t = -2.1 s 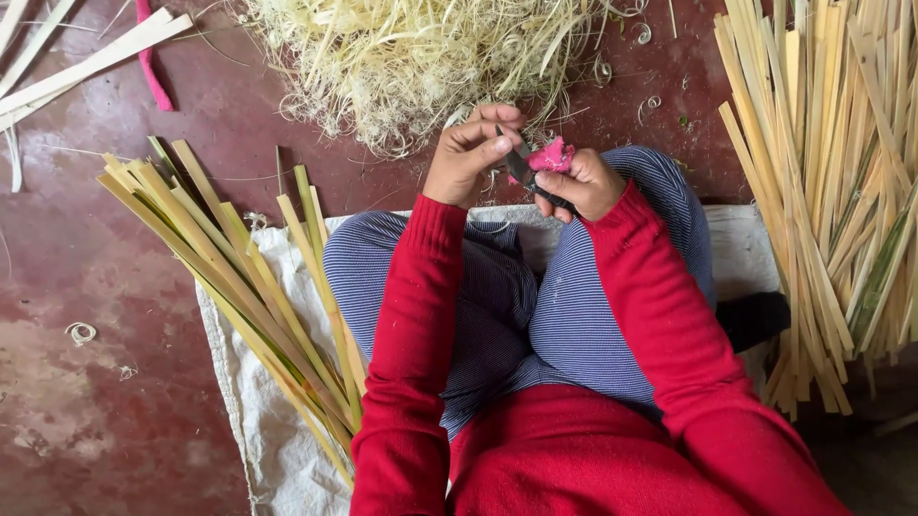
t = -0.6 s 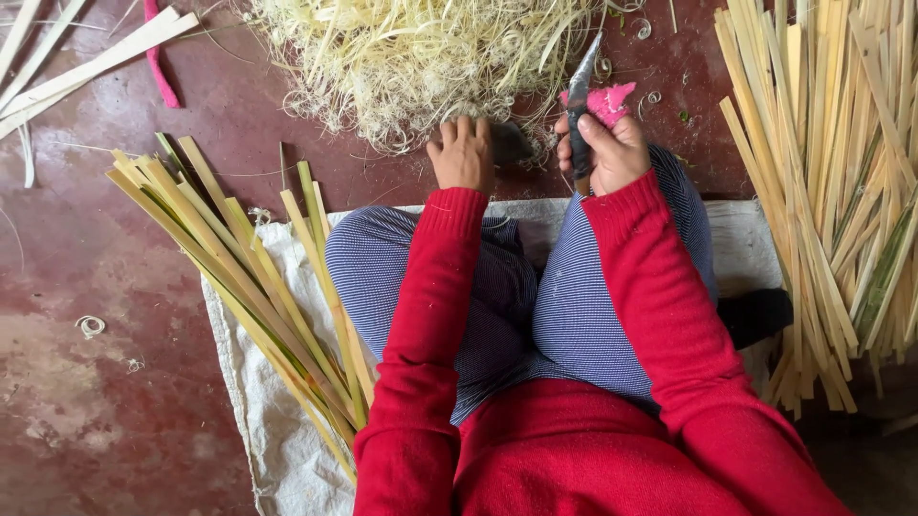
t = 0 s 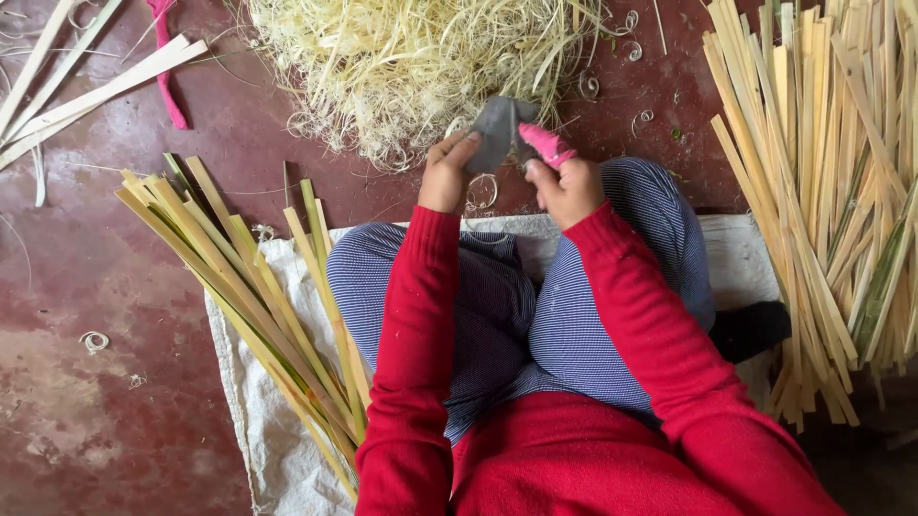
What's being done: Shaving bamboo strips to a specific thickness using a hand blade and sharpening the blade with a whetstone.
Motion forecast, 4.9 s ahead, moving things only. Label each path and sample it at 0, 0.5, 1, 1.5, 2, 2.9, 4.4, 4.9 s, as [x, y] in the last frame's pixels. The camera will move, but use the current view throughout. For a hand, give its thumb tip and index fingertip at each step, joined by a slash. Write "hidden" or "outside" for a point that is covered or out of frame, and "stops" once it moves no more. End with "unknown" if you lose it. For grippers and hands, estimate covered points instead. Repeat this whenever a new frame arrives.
small knife with black handle: [519, 152] [504, 150] [504, 158] [498, 165] [500, 165] [490, 159] [505, 150] [507, 151]
flat gray whetstone: [496, 133] [485, 120] [479, 132] [476, 138] [471, 142] [470, 139] [483, 124] [488, 130]
left hand: [485, 134]/[487, 123] [408, 129]/[484, 70] [397, 127]/[481, 74] [389, 134]/[464, 76] [383, 138]/[468, 85] [385, 129]/[463, 85] [414, 135]/[477, 68] [435, 144]/[474, 73]
right hand: [535, 155]/[526, 132] [515, 175]/[512, 138] [511, 181]/[514, 158] [507, 188]/[512, 170] [510, 186]/[517, 178] [491, 162]/[508, 162] [510, 176]/[506, 147] [510, 183]/[512, 183]

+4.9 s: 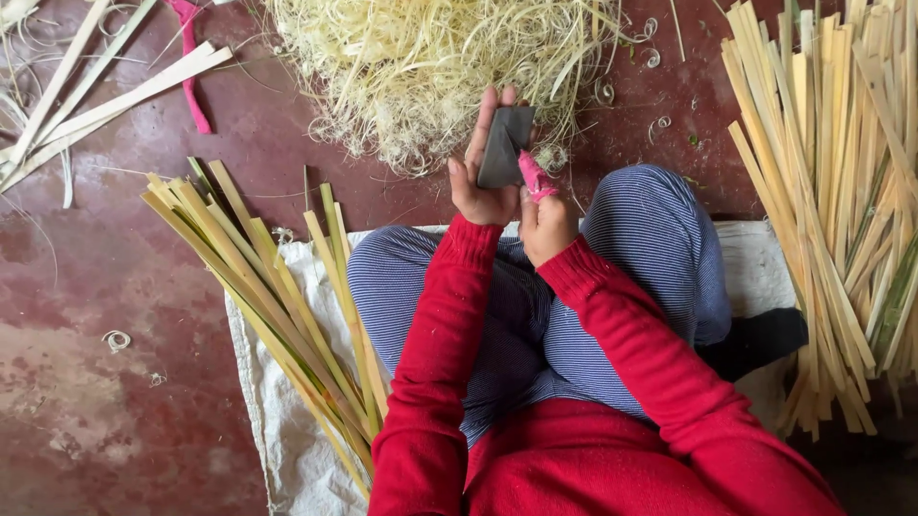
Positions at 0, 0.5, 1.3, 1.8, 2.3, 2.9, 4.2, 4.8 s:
small knife with black handle: [522, 165] [512, 168] [514, 172] [505, 186] [506, 174] [508, 168] [499, 190] [500, 187]
left hand: [451, 160]/[490, 90] [419, 140]/[487, 87] [433, 143]/[499, 100] [424, 150]/[493, 103] [430, 142]/[499, 105] [436, 145]/[492, 105] [421, 144]/[488, 109] [421, 144]/[489, 112]
right hand: [524, 197]/[526, 197] [518, 207]/[517, 195] [519, 207]/[520, 182] [507, 206]/[507, 203] [513, 208]/[512, 169] [510, 198]/[508, 162] [509, 221]/[504, 180] [507, 208]/[505, 184]

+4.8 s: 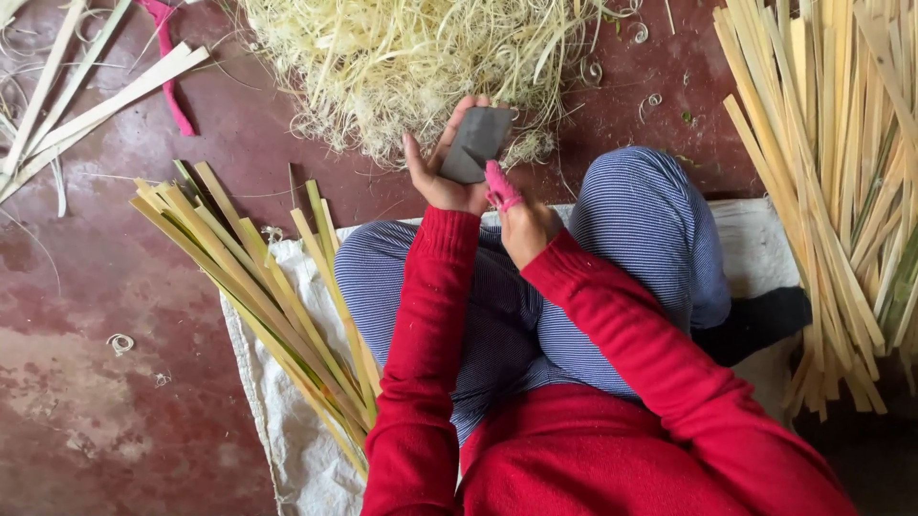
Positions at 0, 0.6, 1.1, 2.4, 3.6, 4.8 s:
small knife with black handle: [489, 175] [492, 166] [486, 176] [545, 146] [510, 183] [503, 172]
flat gray whetstone: [476, 143] [473, 145] [468, 144] [488, 107] [514, 131] [482, 135]
left hand: [406, 134]/[475, 97] [401, 132]/[467, 95] [396, 134]/[462, 95] [481, 118]/[489, 96] [492, 147]/[504, 147] [463, 110]/[464, 102]
right hand: [498, 195]/[494, 171] [499, 189]/[494, 168] [496, 199]/[490, 175] [555, 149]/[543, 151] [526, 190]/[525, 201] [511, 161]/[531, 193]

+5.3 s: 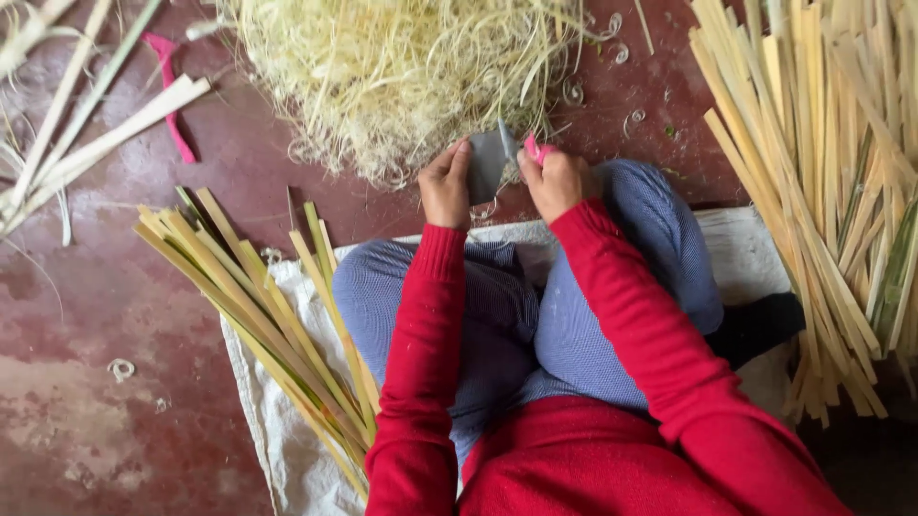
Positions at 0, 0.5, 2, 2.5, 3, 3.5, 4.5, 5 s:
small knife with black handle: [514, 158] [502, 178] [503, 160] [500, 168] [499, 166] [498, 163] [488, 175] [498, 163]
flat gray whetstone: [485, 165] [478, 156] [480, 160] [483, 158] [469, 154] [462, 158] [467, 155] [477, 157]
left hand: [468, 143]/[466, 136] [461, 139]/[460, 131] [463, 141]/[462, 136] [465, 139]/[462, 134] [448, 140]/[447, 130] [441, 143]/[439, 133] [448, 137]/[447, 127] [456, 142]/[456, 134]
right hand: [519, 159]/[540, 185] [511, 173]/[531, 200] [514, 163]/[530, 184] [511, 168]/[527, 188] [497, 167]/[502, 149] [493, 175]/[492, 157] [497, 182]/[523, 198] [499, 167]/[514, 185]

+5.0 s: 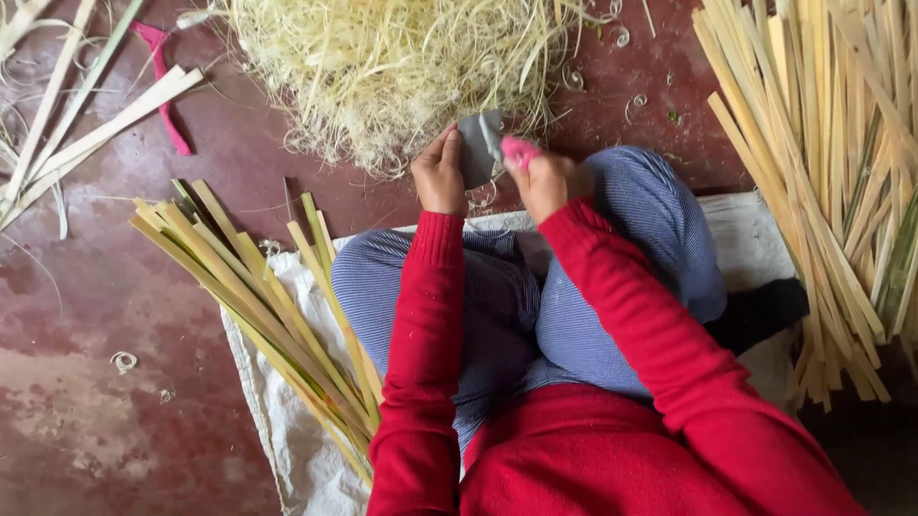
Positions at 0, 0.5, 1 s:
small knife with black handle: [499, 153] [519, 119] [495, 173]
right hand: [500, 158]/[516, 175] [521, 140]/[526, 135] [495, 185]/[505, 172]

